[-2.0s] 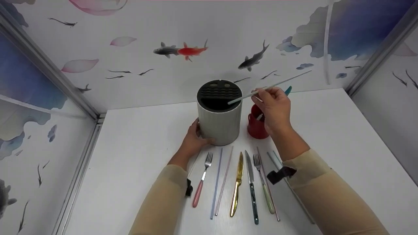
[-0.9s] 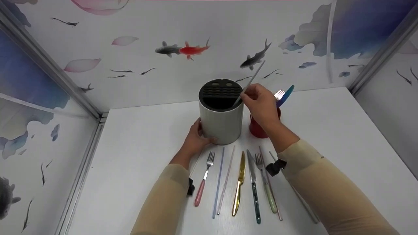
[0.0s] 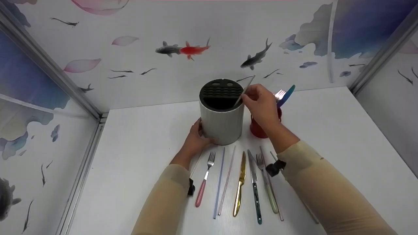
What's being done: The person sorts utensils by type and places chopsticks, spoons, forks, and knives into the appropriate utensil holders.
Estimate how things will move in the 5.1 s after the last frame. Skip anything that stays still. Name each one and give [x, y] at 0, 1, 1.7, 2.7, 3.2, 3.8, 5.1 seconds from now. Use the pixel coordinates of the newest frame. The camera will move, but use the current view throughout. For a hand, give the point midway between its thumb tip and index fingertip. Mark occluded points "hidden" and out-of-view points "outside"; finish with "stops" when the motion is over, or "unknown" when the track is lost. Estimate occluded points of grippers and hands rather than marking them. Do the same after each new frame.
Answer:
right hand: [246, 95] [254, 95] [279, 119] [293, 147] [293, 158] [296, 174] [297, 183]

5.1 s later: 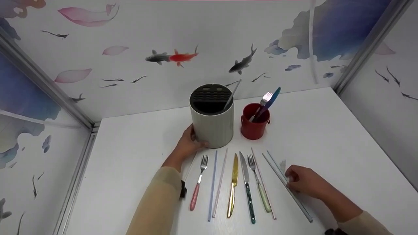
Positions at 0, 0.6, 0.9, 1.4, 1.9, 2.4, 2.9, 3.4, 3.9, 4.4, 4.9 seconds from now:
light blue straw: [289, 185] [289, 184] [289, 183] [291, 181] [292, 173] [286, 161] [278, 147] [267, 129] [259, 107] [257, 82] [253, 75]
right hand: [288, 182] [288, 181] [291, 183] [292, 181] [293, 173] [286, 162] [278, 150] [268, 135] [258, 114] [254, 93] [248, 85]

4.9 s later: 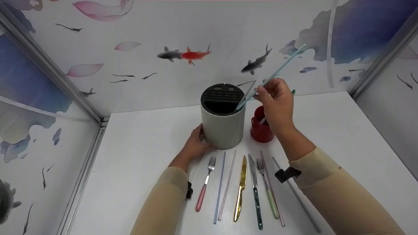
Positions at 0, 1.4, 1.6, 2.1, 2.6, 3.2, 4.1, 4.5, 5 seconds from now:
light blue straw: [271, 77] [226, 94] stops
right hand: [262, 86] [249, 99] [248, 100] [249, 101] [251, 101] [261, 109] [285, 128] [291, 142] [298, 157]

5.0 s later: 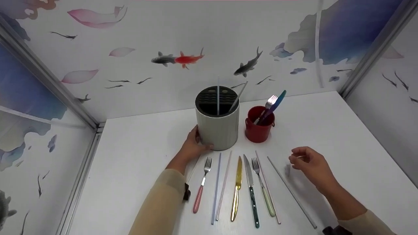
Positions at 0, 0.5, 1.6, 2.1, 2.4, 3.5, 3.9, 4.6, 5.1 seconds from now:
pale green straw: [291, 192] [291, 192] [291, 191] [292, 191] [292, 191] [289, 171] [276, 142] [279, 92] [265, 79]
right hand: [292, 156] [287, 169] [290, 190] [291, 190] [291, 190] [289, 170] [276, 143] [274, 98] [258, 86]

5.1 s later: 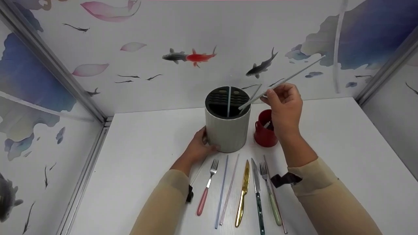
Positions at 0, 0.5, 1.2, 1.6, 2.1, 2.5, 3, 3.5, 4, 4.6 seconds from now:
pale green straw: [281, 82] [264, 88] [252, 97] [249, 98] stops
right hand: [273, 90] [259, 97] [252, 103] [253, 104] [253, 104] [256, 107] [267, 119] [280, 139] [279, 151] [271, 178]

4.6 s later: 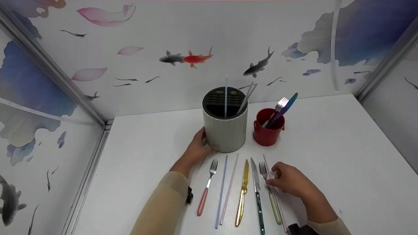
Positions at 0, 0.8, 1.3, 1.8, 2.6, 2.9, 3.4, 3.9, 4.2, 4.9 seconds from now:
pink straw: [274, 193] [277, 188] [278, 189] [279, 188] [281, 188] [281, 186] [281, 181] [280, 174] [279, 173] [278, 154]
right hand: [270, 177] [276, 183] [276, 184] [276, 184] [276, 183] [277, 181] [277, 176] [278, 172] [277, 170] [278, 147]

